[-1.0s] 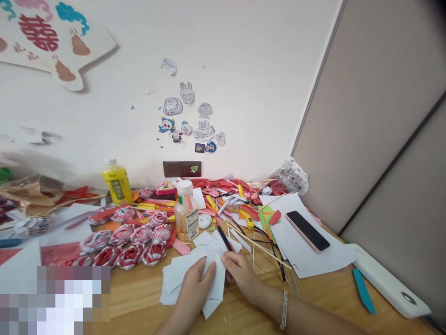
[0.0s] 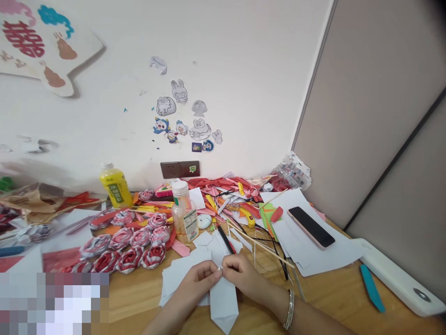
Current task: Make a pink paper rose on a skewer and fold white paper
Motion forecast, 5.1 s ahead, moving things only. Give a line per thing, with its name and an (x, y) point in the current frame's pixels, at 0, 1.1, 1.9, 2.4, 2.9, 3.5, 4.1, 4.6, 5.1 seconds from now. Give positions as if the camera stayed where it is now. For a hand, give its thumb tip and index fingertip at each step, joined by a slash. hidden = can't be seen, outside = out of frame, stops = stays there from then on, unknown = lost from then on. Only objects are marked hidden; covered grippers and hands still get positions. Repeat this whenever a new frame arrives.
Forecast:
folded white paper: (223, 298) (230, 308) (228, 283) (215, 257) (218, 261) (218, 260) (218, 261) (219, 266) (220, 270)
left hand: (226, 271)/(219, 282) (229, 275)/(222, 290) (221, 264)/(212, 275) (211, 255)/(205, 253) (212, 255)/(209, 258) (211, 255)/(213, 253) (210, 255)/(212, 252) (215, 257)/(214, 266) (218, 264)/(218, 268)
right hand: (223, 271)/(234, 276) (224, 278)/(233, 284) (224, 260)/(229, 271) (224, 253)/(222, 260) (225, 251)/(217, 257) (226, 252)/(219, 250) (229, 250)/(223, 247) (228, 253)/(222, 255) (224, 259)/(221, 263)

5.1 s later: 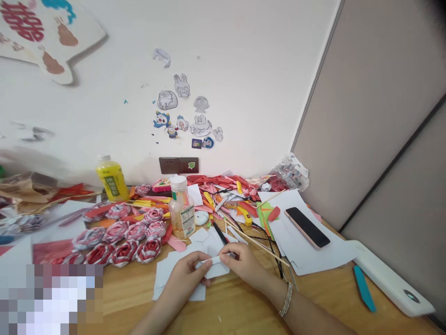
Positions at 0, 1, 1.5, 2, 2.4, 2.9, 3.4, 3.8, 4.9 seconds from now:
folded white paper: (216, 267) (217, 271) (217, 273) (219, 272) (217, 268) (217, 289) (207, 250) (212, 253) (213, 257)
left hand: (214, 261)/(213, 265) (216, 260)/(212, 269) (217, 262)/(213, 270) (217, 262)/(212, 274) (214, 258)/(207, 273) (221, 277)/(214, 289) (214, 256)/(207, 265) (209, 254)/(205, 259) (208, 253)/(208, 253)
right hand: (220, 257)/(217, 261) (218, 261)/(218, 267) (218, 260)/(218, 267) (221, 261)/(216, 263) (225, 256)/(220, 256) (221, 263)/(217, 262) (214, 262)/(212, 257) (220, 256)/(223, 261) (223, 250)/(217, 250)

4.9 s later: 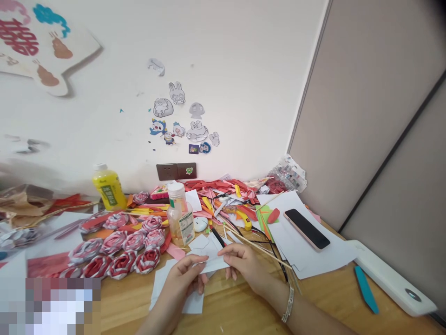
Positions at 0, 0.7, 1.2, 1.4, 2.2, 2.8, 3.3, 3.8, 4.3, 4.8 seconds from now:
folded white paper: (214, 263) (213, 271) (214, 271) (215, 270) (217, 273) (216, 275) (216, 270) (214, 268) (214, 268) (211, 266)
left hand: (208, 260)/(208, 260) (215, 266)/(212, 267) (214, 263)/(211, 272) (213, 261)/(212, 264) (213, 266)/(213, 269) (214, 267)/(213, 278) (213, 263)/(208, 278) (214, 267)/(212, 266) (215, 268)/(210, 255) (204, 258)/(201, 265)
right hand: (223, 256)/(217, 256) (221, 266)/(217, 270) (219, 267)/(218, 273) (220, 266)/(218, 272) (220, 267)/(217, 272) (218, 267)/(217, 273) (226, 256)/(216, 258) (220, 265)/(215, 263) (220, 271)/(214, 262) (216, 269)/(218, 277)

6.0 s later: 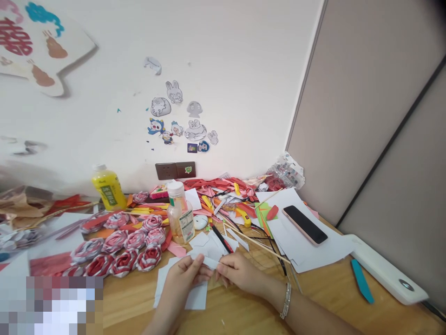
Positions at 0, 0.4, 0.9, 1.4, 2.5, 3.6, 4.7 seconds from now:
folded white paper: (209, 262) (209, 264) (206, 265) (208, 265) (209, 264) (208, 254) (207, 292)
left hand: (209, 254)/(208, 268) (204, 252)/(210, 259) (197, 249)/(205, 254) (209, 255)/(212, 257) (203, 252)/(213, 268) (195, 257)/(195, 261) (210, 267)/(210, 284)
right hand: (217, 266)/(219, 285) (216, 266)/(222, 285) (215, 270)/(217, 288) (217, 269)/(219, 289) (219, 265)/(227, 285) (226, 255)/(223, 256) (213, 290)/(217, 292)

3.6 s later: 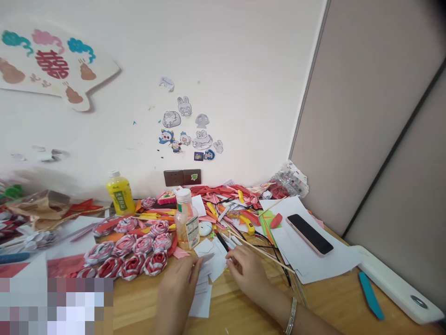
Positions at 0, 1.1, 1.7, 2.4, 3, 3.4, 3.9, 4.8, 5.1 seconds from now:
folded white paper: (213, 260) (212, 297) (211, 299) (216, 287) (221, 275) (222, 281) (222, 284) (222, 287) (222, 288)
left hand: (201, 262)/(200, 266) (215, 272)/(214, 290) (214, 278)/(216, 293) (211, 266)/(215, 280) (224, 271)/(224, 271) (225, 273)/(221, 281) (225, 275)/(220, 284) (226, 274)/(223, 284) (227, 276)/(225, 284)
right hand: (230, 261)/(227, 262) (219, 294)/(222, 298) (210, 292)/(216, 297) (213, 298)/(208, 288) (226, 261)/(221, 259) (225, 261)/(225, 265) (224, 262)/(227, 269) (225, 261)/(231, 272) (225, 262)/(231, 271)

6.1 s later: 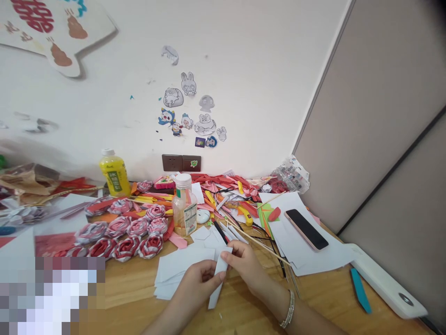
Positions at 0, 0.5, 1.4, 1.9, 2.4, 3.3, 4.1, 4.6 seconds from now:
folded white paper: (220, 276) (218, 278) (221, 274) (219, 258) (222, 257) (218, 271) (217, 280) (219, 270)
left hand: (229, 271)/(227, 281) (226, 271)/(218, 282) (232, 294)/(225, 294) (227, 270)/(216, 282) (226, 269)/(215, 283) (229, 264)/(223, 288) (228, 266)/(226, 284) (227, 263)/(220, 286)
right hand: (221, 253)/(224, 259) (221, 254)/(223, 259) (223, 249)/(229, 256) (213, 269)/(219, 283) (233, 241)/(234, 258) (224, 252)/(229, 263) (223, 251)/(228, 275) (219, 260)/(228, 269)

